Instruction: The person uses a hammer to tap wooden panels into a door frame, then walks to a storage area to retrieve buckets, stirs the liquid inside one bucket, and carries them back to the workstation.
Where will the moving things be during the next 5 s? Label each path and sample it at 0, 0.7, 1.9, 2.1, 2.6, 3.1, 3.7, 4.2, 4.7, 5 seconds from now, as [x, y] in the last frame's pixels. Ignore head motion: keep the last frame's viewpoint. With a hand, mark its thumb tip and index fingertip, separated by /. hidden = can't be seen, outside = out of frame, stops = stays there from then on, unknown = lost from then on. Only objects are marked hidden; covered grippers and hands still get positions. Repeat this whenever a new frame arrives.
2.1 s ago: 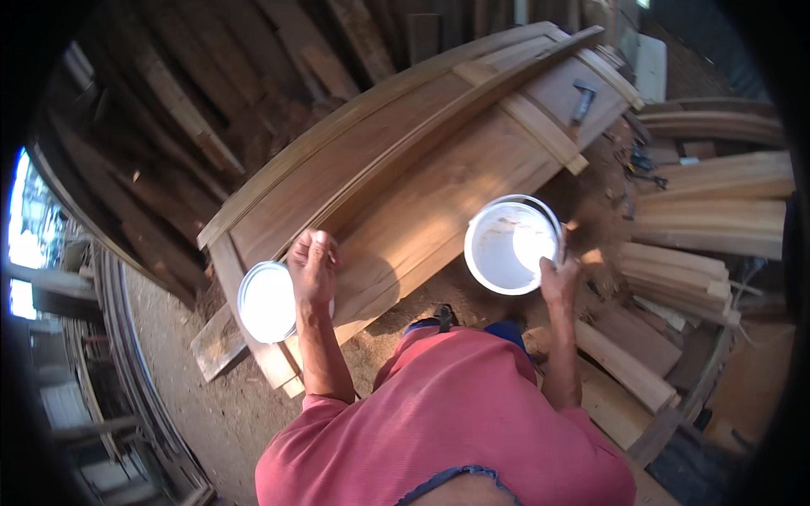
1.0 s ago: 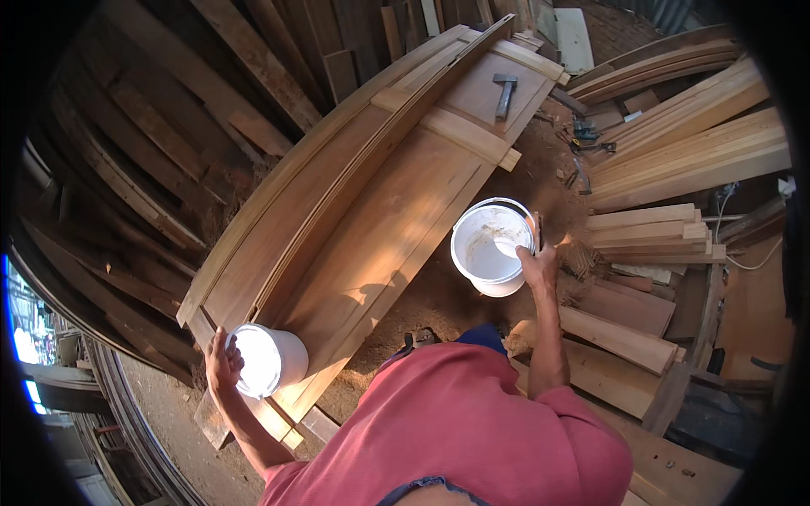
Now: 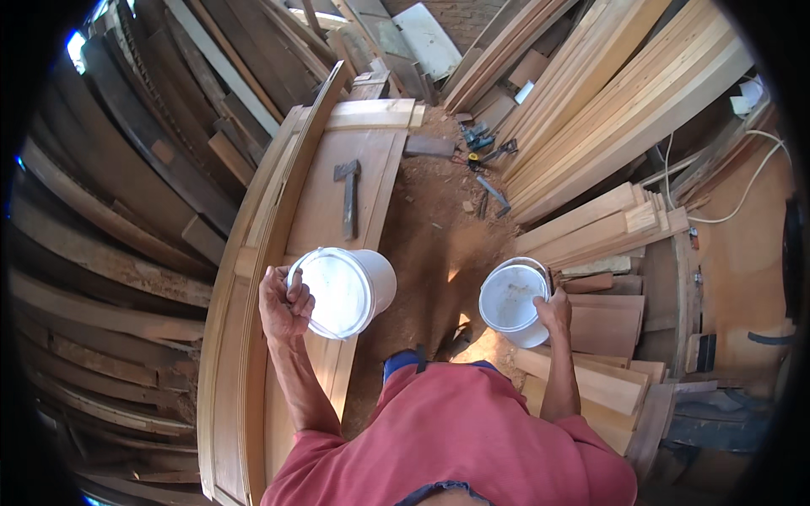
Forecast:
white bucket with lid: [342, 291] [397, 124] [361, 134] [361, 134] [354, 143] [344, 153] [357, 154] [366, 93] stops
open white bucket: [516, 301] [538, 182] [525, 74] [538, 69] [538, 68] [511, 81] stops
thin wooden stick: [554, 283] [573, 179] hidden hidden hidden hidden [484, 72] [424, 68] [402, 78] [403, 83]
flat wooden stick with white tip: hidden hidden hidden hidden hidden hidden hidden [415, 66] [394, 108] [391, 125]
left hand: [266, 265]/[295, 273] [349, 96]/[362, 108] [323, 112]/[322, 122] [325, 105]/[319, 120] [319, 109]/[322, 124] [309, 118]/[310, 127] [316, 131]/[314, 140] [395, 82]/[389, 86] [383, 107]/[383, 109] [378, 120]/[375, 118]
right hand: [540, 299]/[550, 295] [558, 184]/[558, 192] [534, 82]/[531, 85] [542, 77]/[540, 80] [539, 74]/[537, 76] [524, 77]/[522, 79] [485, 69]/[480, 71] [423, 68]/[420, 70] [406, 81]/[404, 87] [403, 81]/[395, 83]

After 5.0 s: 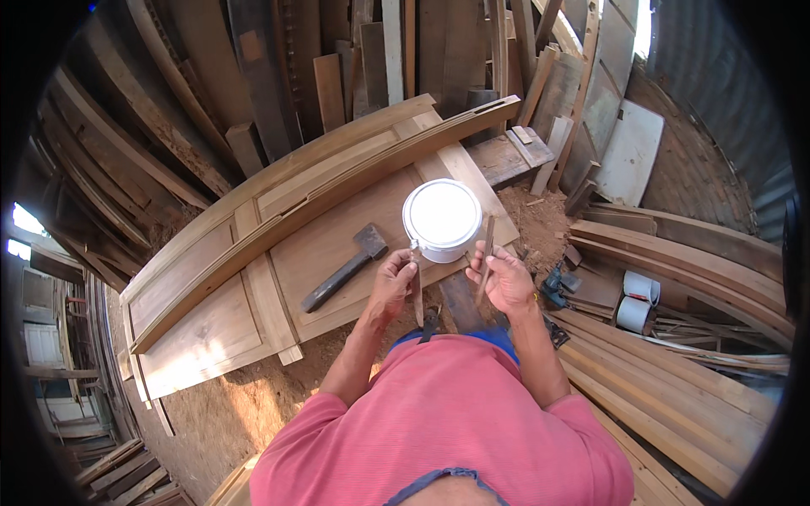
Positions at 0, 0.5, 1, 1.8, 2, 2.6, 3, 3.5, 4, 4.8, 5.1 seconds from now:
thin wooden stick: [486, 258] [507, 272] [498, 265] [497, 255] [470, 278] [453, 285] [467, 270] [468, 265] [449, 282] [532, 265] [541, 276]
flat wooden stick with white tip: [418, 286] [426, 283] [445, 277] [441, 280] [445, 283] [442, 285] [434, 281] [432, 274] [432, 274] [474, 269] [482, 276]
left hand: [414, 265]/[417, 256] [418, 269]/[418, 267] [436, 264]/[429, 264] [428, 264]/[424, 267] [434, 267]/[431, 271] [433, 271]/[430, 274] [417, 264]/[414, 267] [425, 262]/[421, 266] [416, 258]/[415, 260] [461, 239]/[460, 243] [468, 245]/[467, 249]
right hand: [489, 255]/[481, 246] [509, 262]/[503, 269] [496, 273]/[492, 276] [499, 268]/[493, 274] [470, 281]/[467, 277] [456, 291]/[450, 284] [474, 274]/[466, 269] [465, 276]/[458, 275] [447, 287]/[448, 284] [530, 278]/[528, 268] [541, 289]/[534, 284]

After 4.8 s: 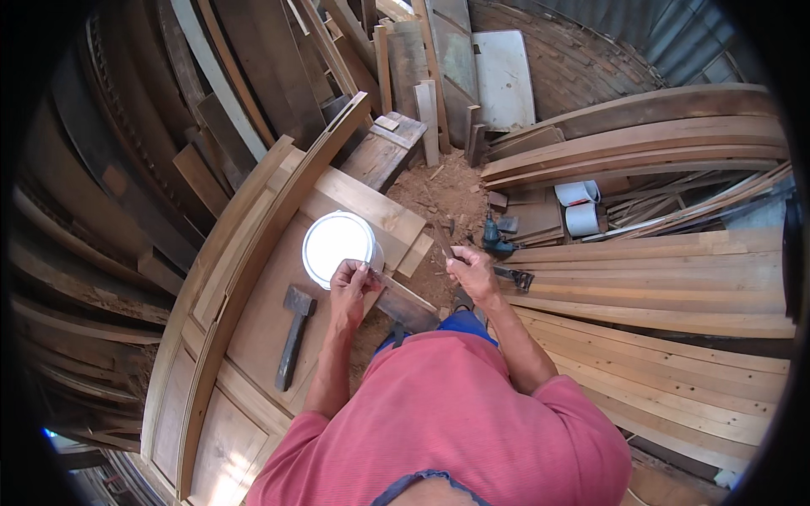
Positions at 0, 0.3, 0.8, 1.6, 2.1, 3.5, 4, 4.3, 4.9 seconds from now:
dark hatchet-style hammer: [294, 335] [294, 335] [294, 335] [294, 335] [298, 334] [433, 184] [403, 166] [400, 171] [393, 166]
thin wooden stick: [445, 248] [462, 251] [494, 286] [502, 303] hidden hidden hidden hidden hidden
flat wooden stick with white tip: [390, 285] [402, 286] [416, 304] hidden hidden hidden hidden hidden hidden
left hand: [363, 265]/[365, 269] [373, 266]/[375, 270] [389, 280]/[390, 285] [307, 283]/[315, 286] [306, 353]/[285, 346] [305, 278]/[306, 275] [314, 281]/[307, 276] [314, 281]/[307, 275] [314, 284]/[312, 278]
right hand: [449, 262]/[443, 253] [468, 262]/[460, 260] [503, 293]/[507, 291] [506, 313]/[510, 316] [459, 286]/[461, 286] [415, 175]/[423, 180] [388, 164]/[395, 155] [391, 172]/[395, 161] [365, 191]/[364, 191]

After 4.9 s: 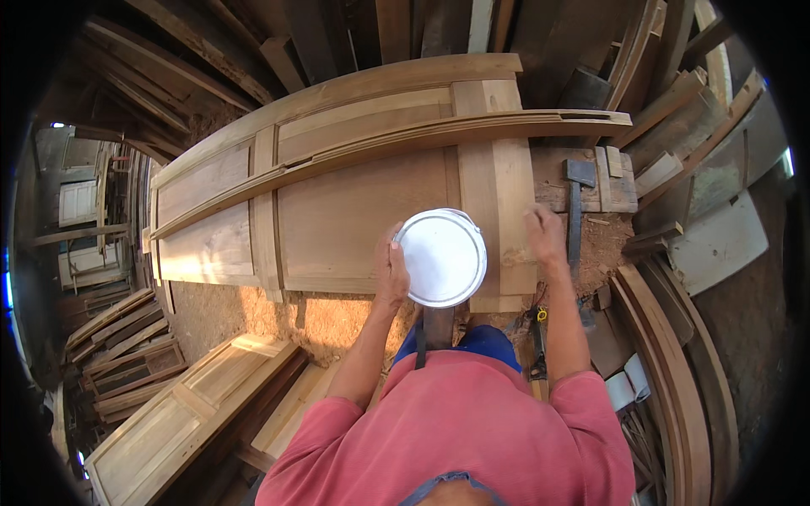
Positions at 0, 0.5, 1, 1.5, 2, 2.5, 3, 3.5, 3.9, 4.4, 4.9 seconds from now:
dark hatchet-style hammer: [576, 215] [576, 215] [576, 212] [600, 212] [600, 214] [602, 224] [604, 221] [607, 221] [606, 223] [607, 264] [492, 110]
long grooved wooden stile: [354, 151] [354, 151] [378, 148] [377, 143] [383, 157] [389, 170] [388, 174] [389, 171] [393, 170] [394, 181] [381, 193]
left hand: [394, 243]/[401, 230] [399, 213]/[394, 194] [375, 160]/[366, 126] [390, 151]/[388, 126] [394, 163]/[393, 140] [392, 177]/[391, 158] [391, 184]/[393, 162] [391, 184]/[395, 163] [395, 182]/[397, 160] [393, 192]/[398, 172] [393, 200]/[397, 183]
right hand: [528, 213]/[528, 208] [531, 242]/[525, 244] [562, 249]/[583, 248] [582, 244]/[585, 249] [577, 247]/[585, 248] [582, 258]/[585, 264] [579, 250]/[587, 255] [593, 251]/[611, 259] [581, 252]/[587, 255] [577, 302]/[577, 307] [525, 164]/[535, 156]

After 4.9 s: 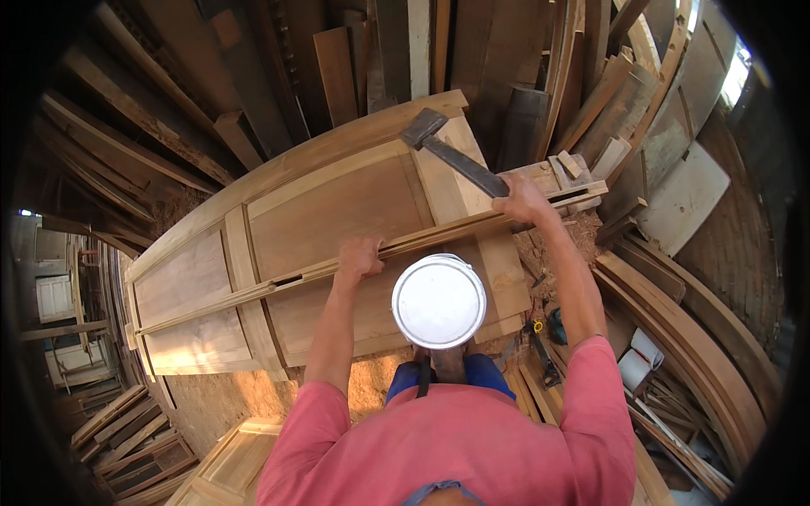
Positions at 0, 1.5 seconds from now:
dark hatchet-style hammer: [456, 157] [421, 190]
right hand: [498, 201]/[504, 190] [433, 328]/[436, 323]

